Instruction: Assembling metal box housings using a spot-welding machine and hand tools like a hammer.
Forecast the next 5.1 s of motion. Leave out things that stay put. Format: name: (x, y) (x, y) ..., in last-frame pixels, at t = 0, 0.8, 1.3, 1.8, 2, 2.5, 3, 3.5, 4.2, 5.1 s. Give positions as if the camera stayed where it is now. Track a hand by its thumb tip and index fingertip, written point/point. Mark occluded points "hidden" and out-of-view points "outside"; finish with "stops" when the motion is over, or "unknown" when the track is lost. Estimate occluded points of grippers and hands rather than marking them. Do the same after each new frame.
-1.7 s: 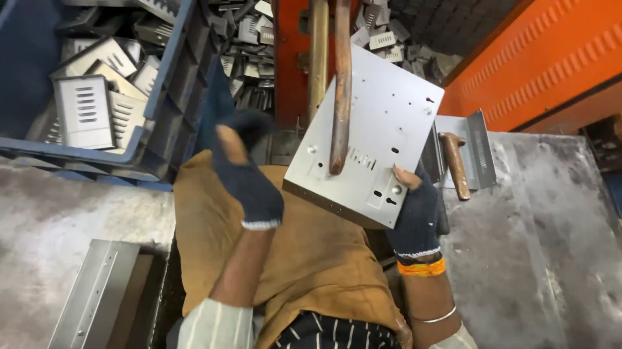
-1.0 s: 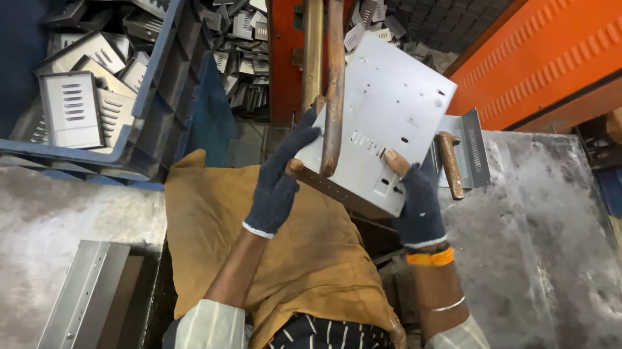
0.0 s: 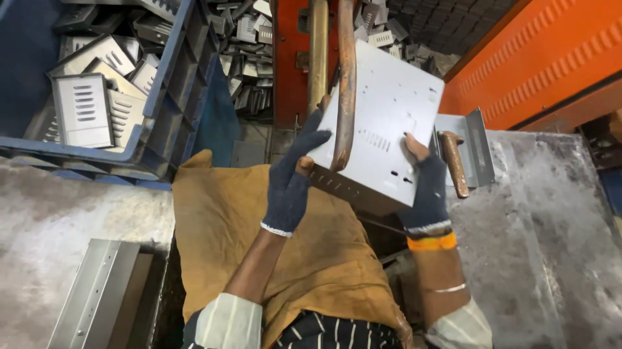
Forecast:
grey sheet-metal box housing: (377, 128) (386, 119) (374, 94) (370, 97) (357, 107) (321, 108) (331, 103) (375, 187) (372, 229) (384, 237)
wooden-handled hammer: (454, 164) (454, 164) (454, 164) (454, 164) (454, 164) (454, 164) (454, 164) (454, 164) (489, 176) (513, 254)
left hand: (307, 160)/(325, 137) (315, 179)/(327, 164) (345, 181)/(333, 143) (329, 178)/(302, 136) (308, 187)/(294, 147) (269, 186)/(262, 158) (272, 164)/(263, 146) (370, 241)/(362, 228) (368, 198)/(370, 210) (379, 208)/(375, 214)
right hand: (410, 143)/(398, 126) (409, 141)/(412, 109) (410, 102)/(396, 94) (405, 108)/(390, 97) (392, 116)/(376, 102) (361, 121)/(356, 99) (372, 126)/(357, 107) (382, 194)/(372, 185) (473, 191)/(461, 192) (478, 224)/(470, 209)

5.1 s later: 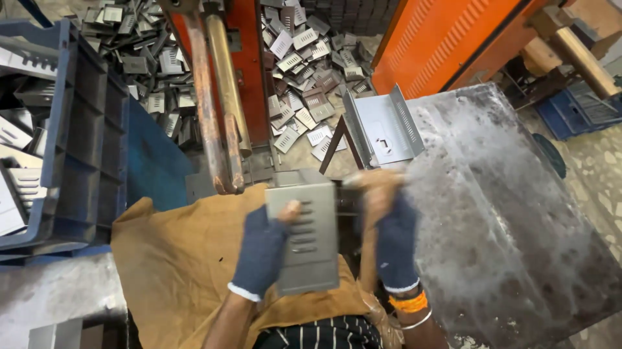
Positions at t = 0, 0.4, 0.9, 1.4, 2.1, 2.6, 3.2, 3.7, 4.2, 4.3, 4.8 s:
grey sheet-metal box housing: (304, 233) (300, 234) (289, 239) (269, 205) (288, 157) (287, 151) (264, 183) (175, 202) (154, 162) (156, 159) (175, 148)
wooden-handled hammer: (372, 221) (386, 196) (377, 150) (340, 154) stops
left hand: (289, 207)/(293, 213) (289, 205)/(296, 214) (276, 214)/(285, 223) (217, 214)/(205, 192) (234, 200)/(213, 137) (228, 191)/(214, 134) (147, 206)/(180, 173) (198, 172)/(188, 192) (192, 142)/(178, 155) (193, 143)/(180, 151) (208, 139)/(197, 144)
right hand: (378, 195)/(371, 183) (376, 159)/(369, 157) (366, 162)/(376, 150) (260, 181)/(284, 201) (258, 151)/(283, 167) (253, 145)/(278, 160) (252, 167)/(283, 186) (272, 190)/(273, 153) (222, 189)/(238, 128) (225, 189)/(240, 130) (253, 178)/(256, 134)

